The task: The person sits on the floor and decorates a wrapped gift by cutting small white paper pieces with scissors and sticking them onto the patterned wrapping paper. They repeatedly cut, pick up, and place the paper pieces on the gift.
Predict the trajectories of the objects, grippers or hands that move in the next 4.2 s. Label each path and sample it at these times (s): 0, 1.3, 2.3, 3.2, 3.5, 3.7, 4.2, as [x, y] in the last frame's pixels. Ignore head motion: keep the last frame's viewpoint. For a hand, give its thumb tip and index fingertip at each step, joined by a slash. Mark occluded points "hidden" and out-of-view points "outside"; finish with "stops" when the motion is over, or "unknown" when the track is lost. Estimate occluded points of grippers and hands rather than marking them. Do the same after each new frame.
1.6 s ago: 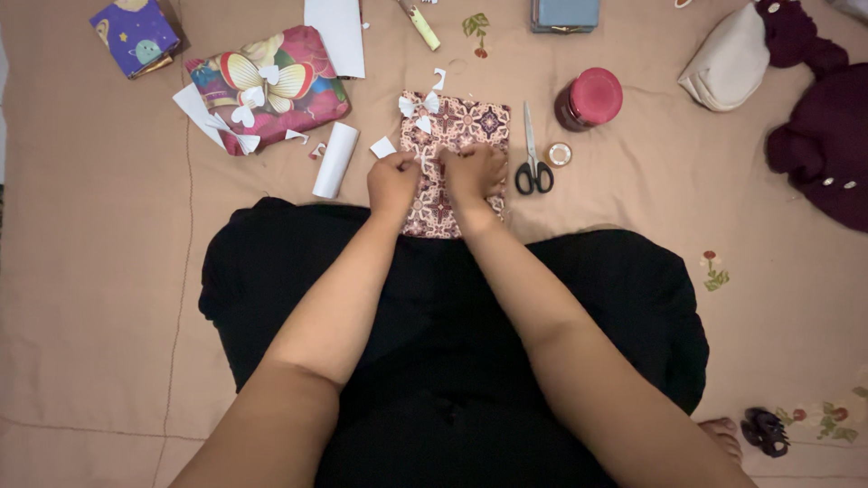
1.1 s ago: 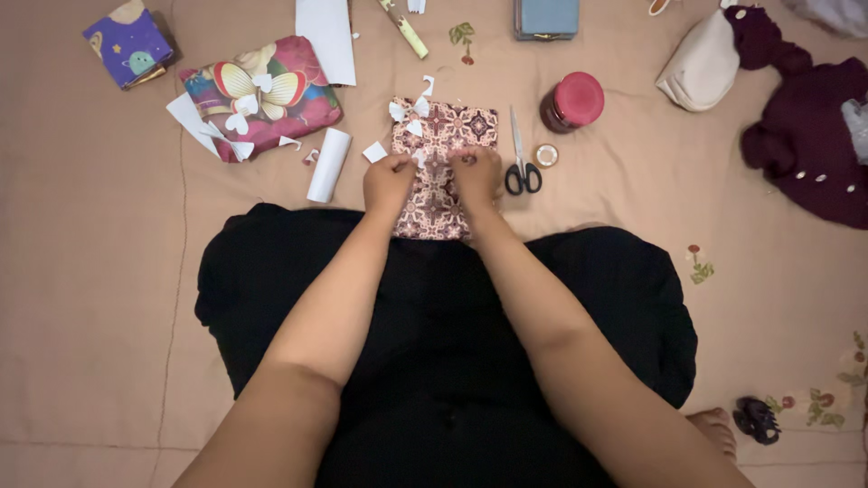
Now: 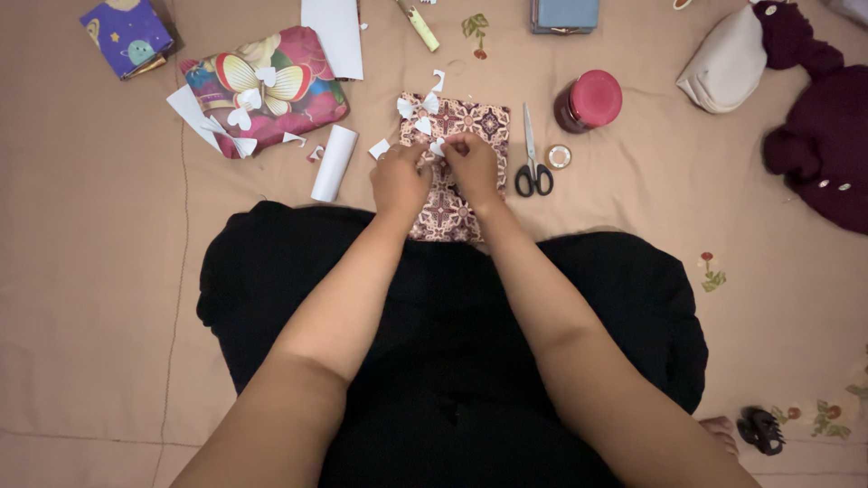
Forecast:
small white paper heart: [437, 148] [447, 173] stops
small white piece of wrapping paper with pink reverse: [380, 148] [378, 150] [470, 186] [479, 240] [493, 280] [495, 279] [506, 281]
left hand: [426, 166]/[426, 148] [375, 150]/[368, 147] [386, 180]/[383, 159] [460, 251]/[458, 239] [473, 292]/[474, 276] [481, 292]/[477, 273] [492, 299]/[487, 273]
right hand: [443, 146]/[447, 144] [455, 181]/[451, 171] [487, 197]/[483, 183] [487, 268]/[488, 233] [496, 289]/[494, 263] [506, 293]/[504, 269] [518, 293]/[511, 265]

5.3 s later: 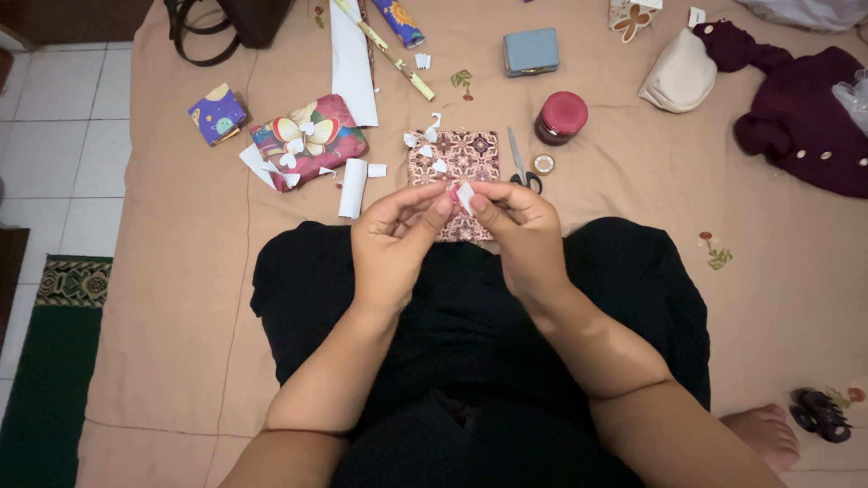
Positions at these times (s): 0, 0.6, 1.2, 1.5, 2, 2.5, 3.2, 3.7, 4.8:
black-handled scissors: [521, 168] [521, 168] [521, 168] [521, 168] [521, 168] [521, 168] [521, 168] [521, 168] [523, 188]
small white piece of wrapping paper with pink reverse: [464, 197] [457, 201] [457, 208] [459, 211] [459, 211] [458, 210] [464, 211] [462, 210] [415, 191]
left hand: [444, 206]/[443, 185] [439, 204]/[439, 187] [446, 207]/[442, 189] [447, 209]/[444, 189] [447, 213]/[446, 187] [448, 212]/[445, 186] [457, 217]/[452, 189] [457, 219]/[455, 211] [408, 196]/[409, 193]
right hand: [476, 203]/[468, 186] [470, 209]/[464, 193] [468, 216]/[463, 204] [474, 209]/[467, 200] [473, 210]/[470, 197] [469, 211]/[466, 200] [477, 201]/[473, 199] [473, 194]/[471, 196] [519, 198]/[535, 199]

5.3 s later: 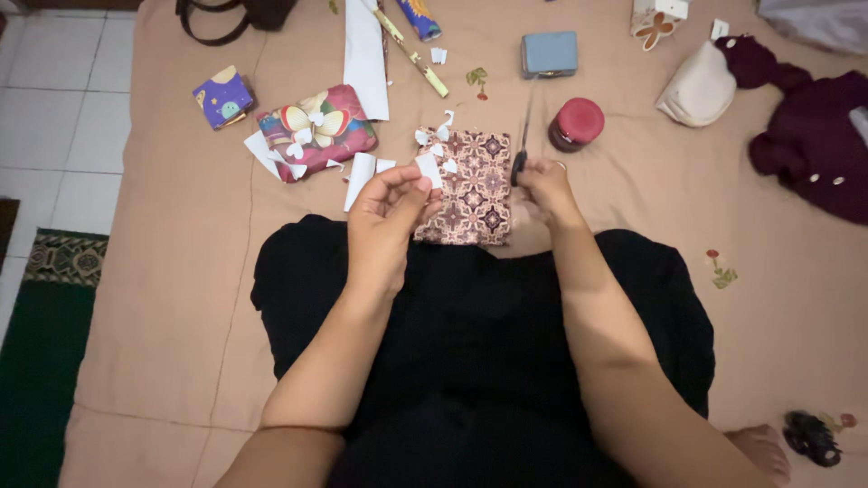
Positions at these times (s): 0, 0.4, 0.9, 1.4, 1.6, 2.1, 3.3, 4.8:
black-handled scissors: [522, 149] [484, 214] [475, 233] [481, 234] [480, 233] [471, 231] [465, 229] [456, 230]
small white piece of wrapping paper with pink reverse: [429, 169] [442, 141] [457, 168] [463, 168] [462, 168] [458, 168] [454, 175] [447, 190]
left hand: [423, 186]/[421, 173] [423, 160]/[421, 146] [440, 188]/[435, 172] [443, 189]/[441, 174] [443, 190]/[441, 174] [442, 192]/[440, 176] [438, 199]/[436, 183] [433, 186]/[429, 175]
right hand: [514, 175]/[513, 170] [520, 249]/[467, 237] [507, 281]/[467, 258] [509, 283]/[468, 258] [507, 281]/[469, 259] [486, 272]/[472, 265] [475, 271]/[465, 267] [463, 274]/[455, 268]

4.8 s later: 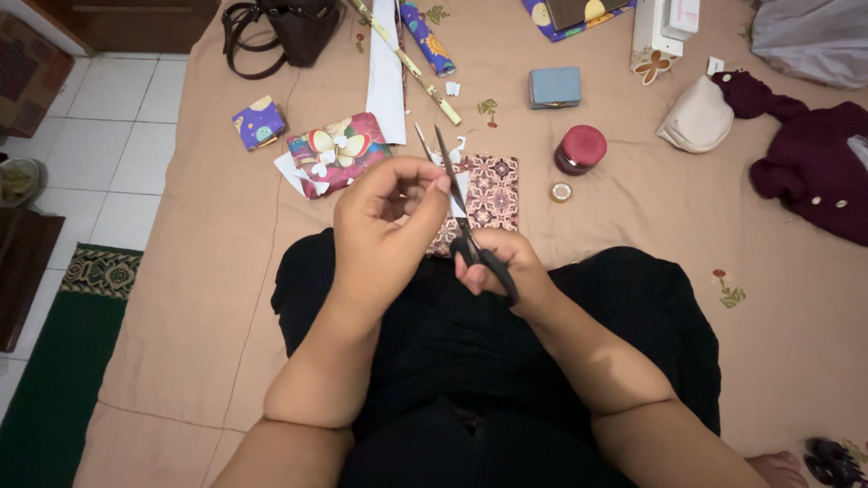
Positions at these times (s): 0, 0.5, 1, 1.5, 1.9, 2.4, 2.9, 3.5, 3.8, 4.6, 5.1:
left hand: [444, 187]/[442, 178] [449, 201]/[446, 196] [447, 200]/[443, 195] [445, 193]/[439, 188] [440, 188]/[438, 166] [440, 194]/[437, 171] [443, 189]/[436, 183] [442, 190]/[433, 185] [441, 190]/[432, 185] [439, 194]/[432, 189] [448, 206]/[444, 202]

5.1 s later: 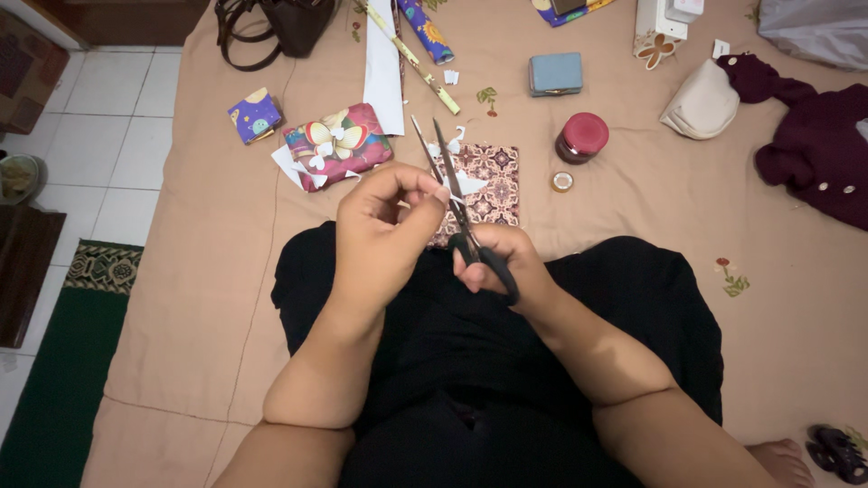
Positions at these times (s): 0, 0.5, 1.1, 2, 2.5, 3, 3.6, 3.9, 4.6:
black-handled scissors: [464, 222] [463, 221] [458, 224] [459, 227] [461, 224] [492, 224] [495, 210] [496, 213] [544, 203]
small white piece of wrapping paper with pink reverse: [460, 187] [459, 186] [456, 185] [454, 181] [455, 173] [489, 172] [490, 183] [483, 187] [497, 194]
left hand: [443, 197]/[439, 193] [442, 197]/[438, 193] [438, 187]/[433, 187] [440, 199]/[438, 195] [446, 197]/[438, 186] [475, 189]/[478, 190] [478, 189]/[483, 194] [471, 192]/[476, 195] [431, 198]/[434, 200]
right hand: [471, 273]/[462, 271] [466, 269]/[462, 269] [459, 271]/[460, 274] [455, 273]/[459, 279] [453, 271]/[461, 275] [477, 254]/[497, 266] [490, 232]/[500, 255] [492, 236]/[499, 255] [550, 213]/[552, 215]

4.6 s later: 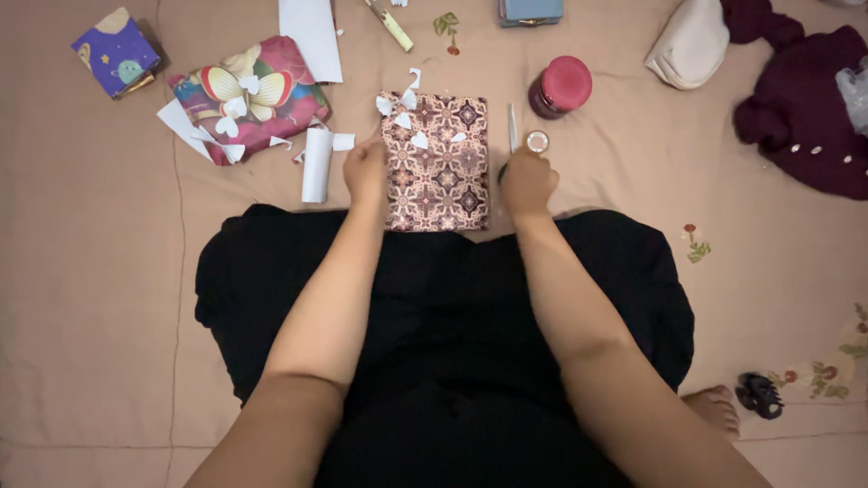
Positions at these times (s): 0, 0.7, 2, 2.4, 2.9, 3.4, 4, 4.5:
black-handled scissors: [514, 153] [524, 179] stops
small white piece of wrapping paper with pink reverse: [458, 137] [464, 151] [429, 138] [411, 135] [419, 158] [465, 181] [464, 182] [412, 155]
left hand: [380, 145]/[384, 146] [424, 165]/[426, 163] [423, 148]/[424, 140] [406, 148]/[407, 141] [428, 178]/[425, 167] [457, 195]/[461, 174] [451, 198]/[464, 175] [411, 173]/[414, 153]
right hand: [518, 162]/[519, 163] [469, 153]/[468, 144] [487, 133]/[490, 124] [608, 245]/[617, 234] [624, 319]/[645, 301] [477, 193]/[476, 163] [473, 191]/[467, 171] [489, 423]/[484, 435]

